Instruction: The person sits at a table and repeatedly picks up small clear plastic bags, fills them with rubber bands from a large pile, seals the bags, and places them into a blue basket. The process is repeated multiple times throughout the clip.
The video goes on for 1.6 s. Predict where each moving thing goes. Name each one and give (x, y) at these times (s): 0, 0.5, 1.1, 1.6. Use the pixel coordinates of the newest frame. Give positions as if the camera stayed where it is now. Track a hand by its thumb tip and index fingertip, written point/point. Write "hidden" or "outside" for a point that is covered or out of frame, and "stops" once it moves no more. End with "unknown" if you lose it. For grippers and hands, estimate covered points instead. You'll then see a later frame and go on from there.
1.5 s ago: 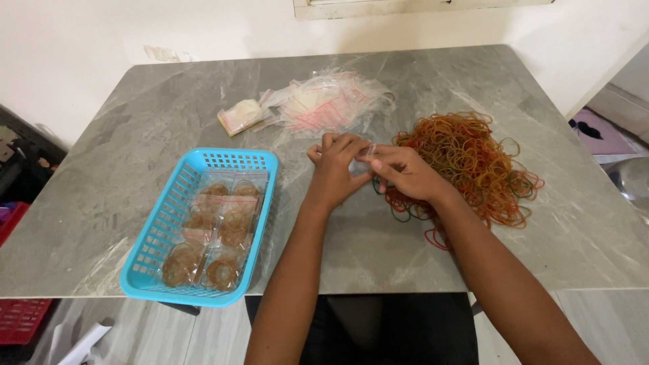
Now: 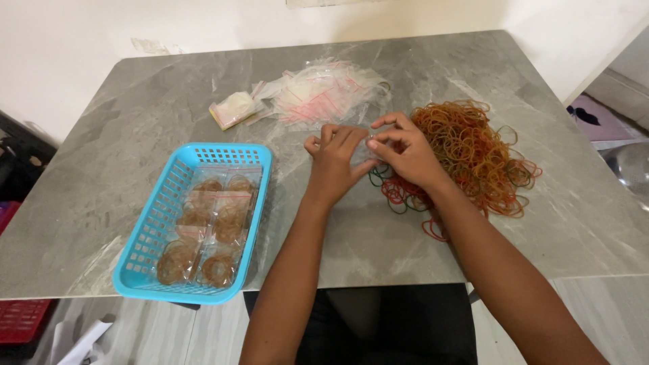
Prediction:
right hand: (369, 144)/(368, 144) (374, 142)/(373, 136) (401, 117)/(384, 126) (420, 140)/(414, 135)

